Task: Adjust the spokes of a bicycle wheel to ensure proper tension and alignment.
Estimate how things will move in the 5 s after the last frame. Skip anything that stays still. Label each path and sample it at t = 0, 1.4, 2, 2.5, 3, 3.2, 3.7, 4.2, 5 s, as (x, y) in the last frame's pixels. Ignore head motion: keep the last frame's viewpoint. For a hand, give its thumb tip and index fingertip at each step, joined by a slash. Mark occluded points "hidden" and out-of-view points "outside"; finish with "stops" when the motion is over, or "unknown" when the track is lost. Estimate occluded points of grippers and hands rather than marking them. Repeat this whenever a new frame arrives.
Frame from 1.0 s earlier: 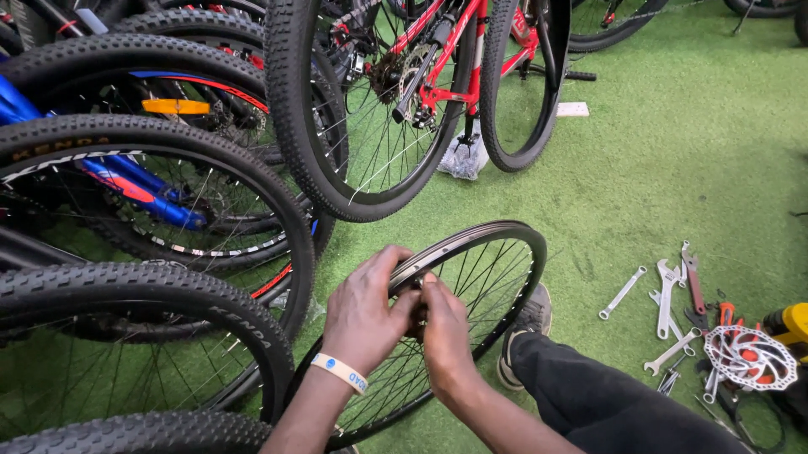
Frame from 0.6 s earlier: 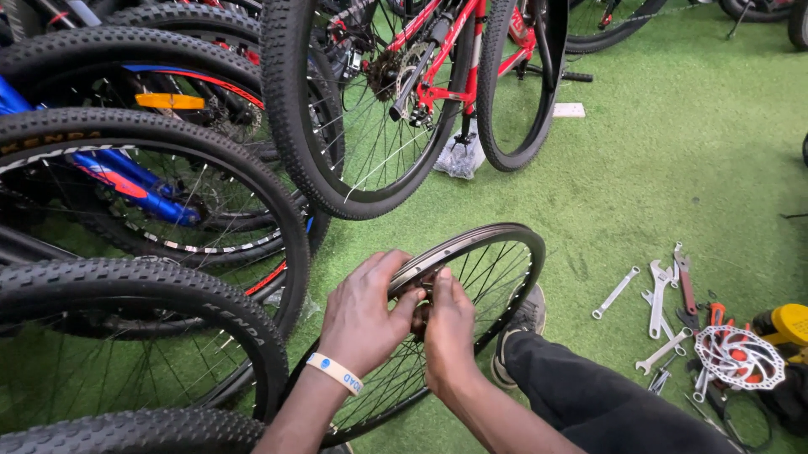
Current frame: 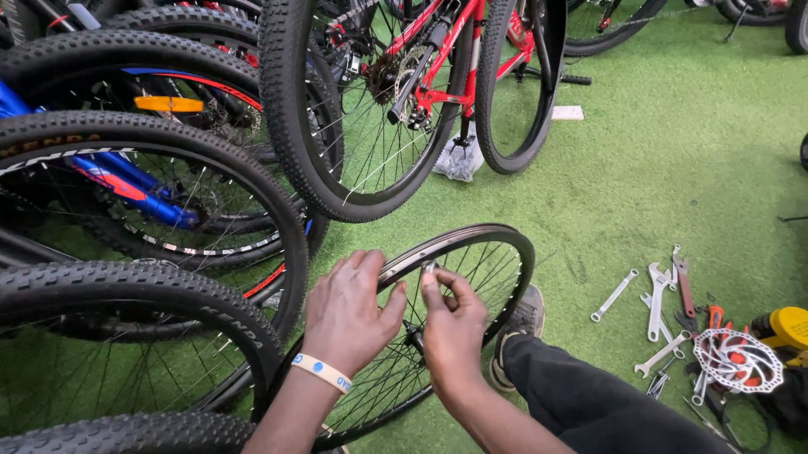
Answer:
small silver spoke wrench: (429, 269) (412, 283) (418, 284) (415, 285) (420, 283) (418, 284) (421, 281) (421, 288) (419, 294)
left hand: (402, 283)/(380, 279) (398, 290)/(399, 267) (401, 295)/(398, 271) (399, 293)/(400, 268) (398, 296)/(399, 270) (400, 298)/(400, 271) (398, 296)/(404, 265) (405, 299)/(409, 268) (408, 294)/(398, 279)
right hand: (424, 278)/(418, 273) (408, 297)/(406, 298) (415, 296)/(413, 294) (412, 291)/(411, 295) (422, 291)/(417, 288) (414, 293)/(418, 288) (421, 288)/(415, 283) (424, 295)/(418, 280) (433, 287)/(407, 300)

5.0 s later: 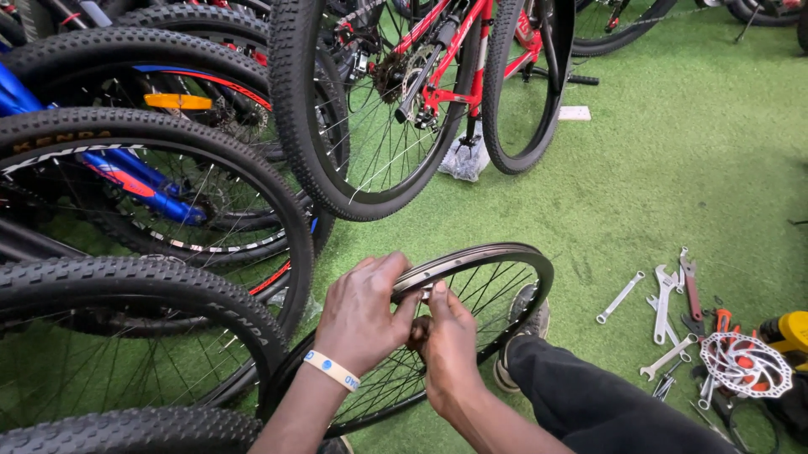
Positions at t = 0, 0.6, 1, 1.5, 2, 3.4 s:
left hand: (414, 294)/(404, 279) (415, 295)/(427, 257) (420, 288)/(426, 272) (415, 297)/(426, 272) (423, 305)/(426, 269) (416, 310)/(430, 266)
right hand: (439, 287)/(413, 300) (434, 286)/(415, 281) (442, 286)/(414, 283) (427, 300)/(413, 284) (434, 293)/(428, 284) (441, 297)/(436, 293)

